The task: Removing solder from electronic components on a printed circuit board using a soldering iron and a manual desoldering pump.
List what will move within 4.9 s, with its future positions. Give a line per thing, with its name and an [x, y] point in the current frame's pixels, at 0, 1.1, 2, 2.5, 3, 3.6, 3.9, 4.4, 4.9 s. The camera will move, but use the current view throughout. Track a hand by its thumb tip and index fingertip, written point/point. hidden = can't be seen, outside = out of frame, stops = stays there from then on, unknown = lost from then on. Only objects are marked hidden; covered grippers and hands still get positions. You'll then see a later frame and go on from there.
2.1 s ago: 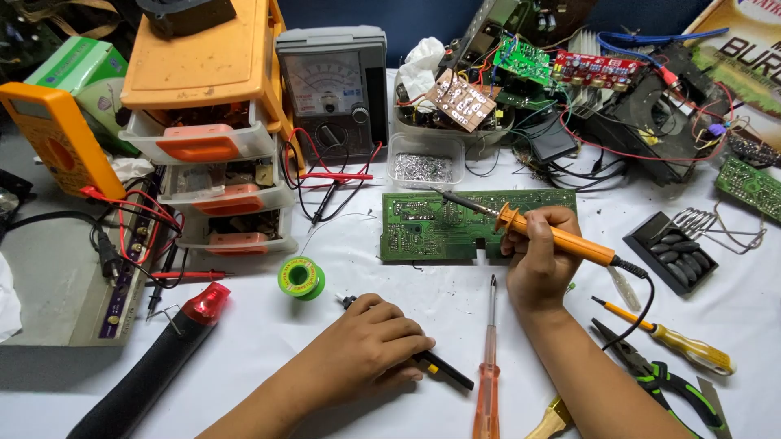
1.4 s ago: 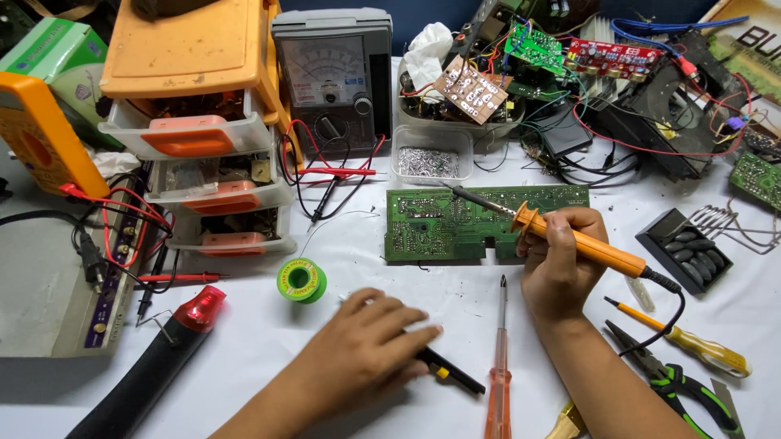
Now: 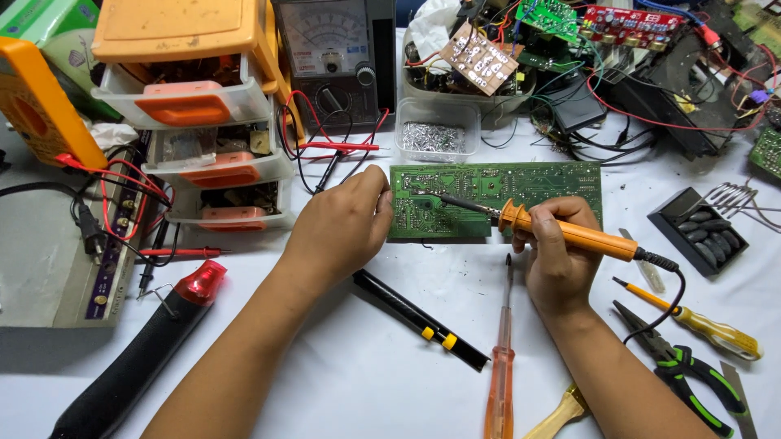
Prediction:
orange-handled soldering iron: [542, 226] [523, 230] [529, 228] stops
right hand: [542, 209]/[537, 217] [521, 216]/[516, 223] [528, 213]/[523, 220] stops

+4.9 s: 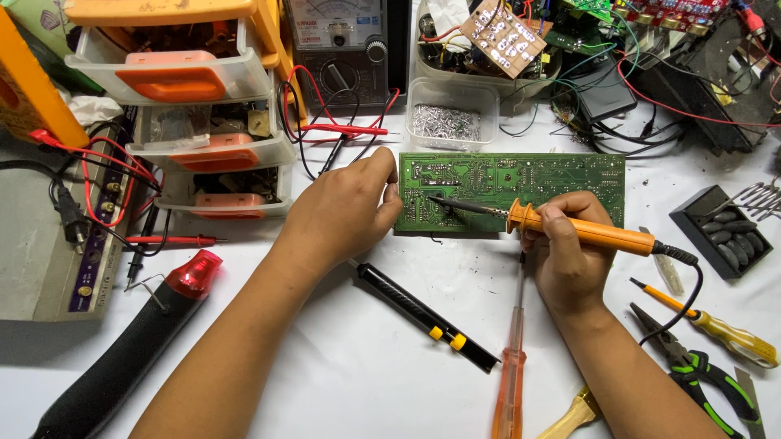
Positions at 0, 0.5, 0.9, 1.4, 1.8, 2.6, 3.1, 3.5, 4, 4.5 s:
orange-handled soldering iron: [549, 223] [549, 223] [548, 223] [553, 223] [569, 218] [566, 139] [614, 163] [622, 196] [624, 209] [624, 218]
black and yellow desoldering pump: [425, 316] [425, 316] [425, 316] [425, 316] [425, 316] [425, 316] [425, 316] [425, 316] [437, 321] [317, 99]
left hand: [388, 186]/[387, 184] [388, 187]/[387, 184] [387, 186]/[388, 185] [387, 184]/[385, 182] [382, 180]/[380, 176] [381, 182]/[370, 175] [368, 171]/[359, 163] [385, 195]/[380, 181] [426, 319]/[424, 325] [317, 83]/[319, 74]
right hand: [549, 206]/[541, 213] [549, 206]/[540, 213] [547, 207]/[540, 214] [558, 207]/[550, 214] [575, 202]/[566, 205] [564, 119]/[567, 131] [622, 144]/[625, 153] [637, 178]/[634, 189] [640, 190]/[637, 200] [644, 205]/[633, 212]

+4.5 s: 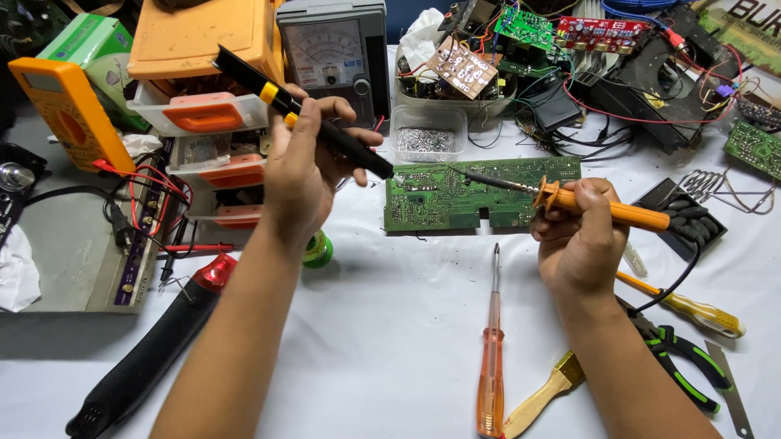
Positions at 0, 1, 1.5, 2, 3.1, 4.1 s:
orange-handled soldering iron: [569, 201] [546, 214] stops
black and yellow desoldering pump: [310, 119] [331, 140] [331, 141] [331, 141] [464, 325] [401, 56]
left hand: [308, 107]/[310, 101] [298, 134]/[327, 125] [297, 134]/[328, 127] [301, 134]/[330, 126] [459, 324]/[471, 314] [379, 1]/[416, 43]
right hand: [582, 189]/[575, 196] [558, 198]/[547, 202] [556, 198]/[545, 202] [553, 200]/[544, 203] [554, 199]/[551, 202] [553, 201]/[550, 204]

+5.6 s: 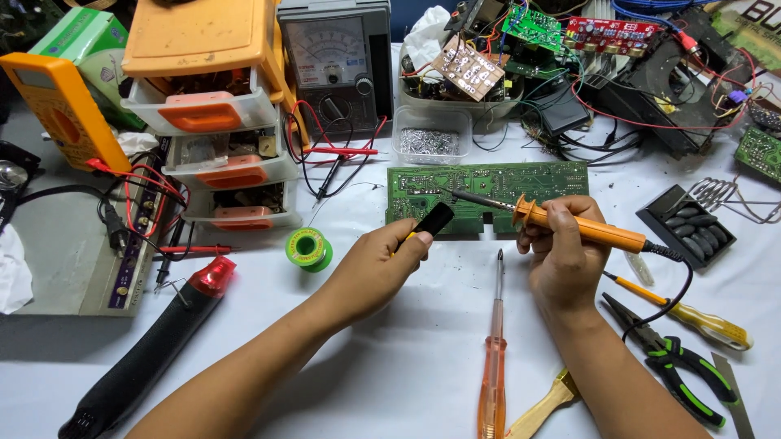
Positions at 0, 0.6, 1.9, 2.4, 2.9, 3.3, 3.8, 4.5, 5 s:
orange-handled soldering iron: [548, 218] [548, 220] [544, 220] [543, 220] [541, 221] [539, 218] [523, 219] [524, 222] [534, 226]
black and yellow desoldering pump: [411, 239] [415, 250] [396, 310] [393, 304] stops
left hand: [425, 238]/[424, 262] [432, 250]/[438, 261] [440, 301]/[451, 298] [404, 228]/[404, 216] [343, 188]/[345, 187] [375, 182]/[376, 183] [382, 197]/[379, 193] [386, 199]/[386, 197] [387, 201]/[382, 199]
right hand: [557, 206]/[547, 211] [555, 206]/[547, 211] [550, 209]/[544, 212] [551, 203]/[541, 209] [548, 203]/[540, 208] [546, 202]/[539, 208] [527, 205]/[521, 210] [528, 207]/[521, 212] [538, 211]/[532, 215]

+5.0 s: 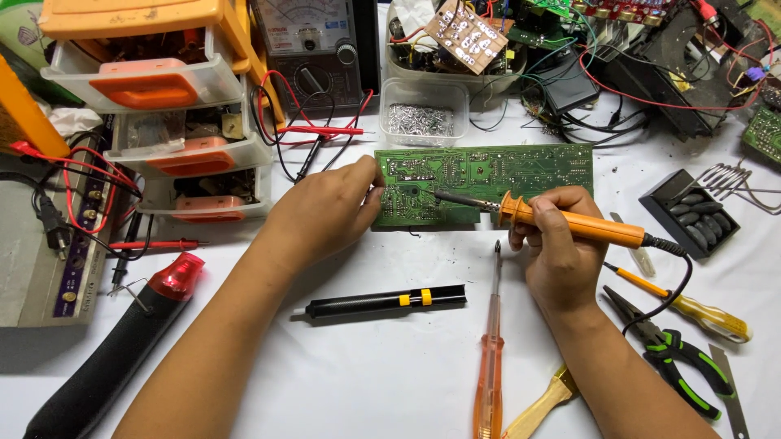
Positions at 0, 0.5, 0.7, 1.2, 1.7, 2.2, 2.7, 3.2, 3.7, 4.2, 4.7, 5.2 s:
right hand: [542, 202]/[534, 205] [531, 205]/[527, 211] [530, 205]/[524, 212] stops

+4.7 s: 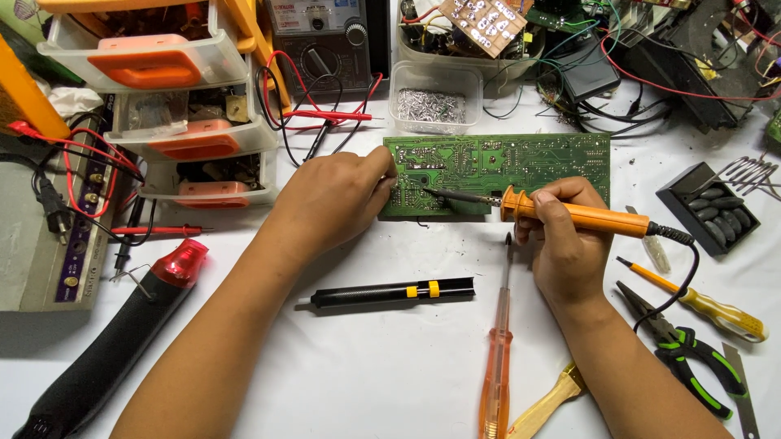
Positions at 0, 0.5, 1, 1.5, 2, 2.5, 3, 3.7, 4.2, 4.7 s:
left hand: [384, 181]/[378, 174] [377, 167]/[376, 162] [378, 178]/[374, 174] [380, 182]/[375, 179] [383, 183]/[376, 182] [382, 183]/[379, 184] [381, 183]/[379, 182] [380, 173]/[373, 165] [375, 171]/[373, 162] [388, 186]/[383, 179]

